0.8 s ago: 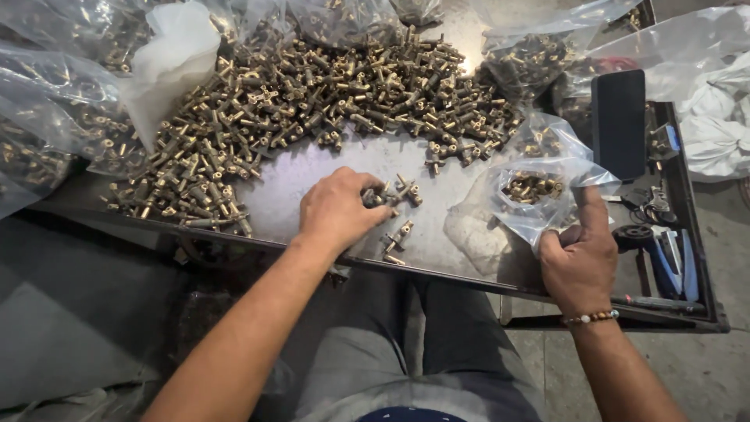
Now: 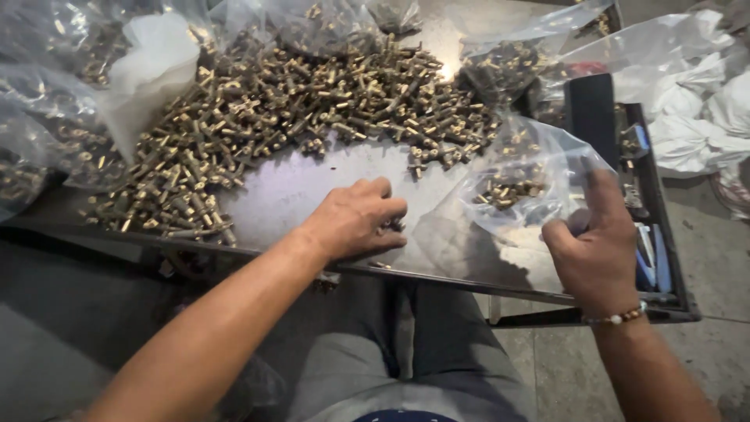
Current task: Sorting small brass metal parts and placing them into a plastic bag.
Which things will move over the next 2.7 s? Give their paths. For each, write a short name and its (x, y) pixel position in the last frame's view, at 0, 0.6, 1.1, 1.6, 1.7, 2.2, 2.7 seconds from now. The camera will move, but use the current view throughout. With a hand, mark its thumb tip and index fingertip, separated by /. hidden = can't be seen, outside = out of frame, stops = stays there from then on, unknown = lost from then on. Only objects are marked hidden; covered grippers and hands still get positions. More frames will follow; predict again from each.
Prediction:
clear plastic bag with brass parts: (519, 190) (534, 175) (542, 185) (510, 202) (506, 202) stops
handful of small brass parts: (391, 223) (518, 180) hidden hidden hidden hidden hidden
handful of small brass parts: hidden hidden hidden (327, 140) (343, 162) (355, 209) (354, 208)
left hand: (402, 245)/(394, 217) (549, 169)/(535, 162) (481, 176)/(479, 154) (338, 166)/(338, 133) (343, 190)/(350, 148) (333, 220)/(339, 176) (340, 199)/(343, 180)
right hand: (552, 220)/(577, 158) (544, 211)/(566, 134) (572, 206)/(609, 141) (530, 241)/(557, 188) (528, 242)/(555, 188) (524, 242)/(551, 192) (522, 242)/(547, 191)

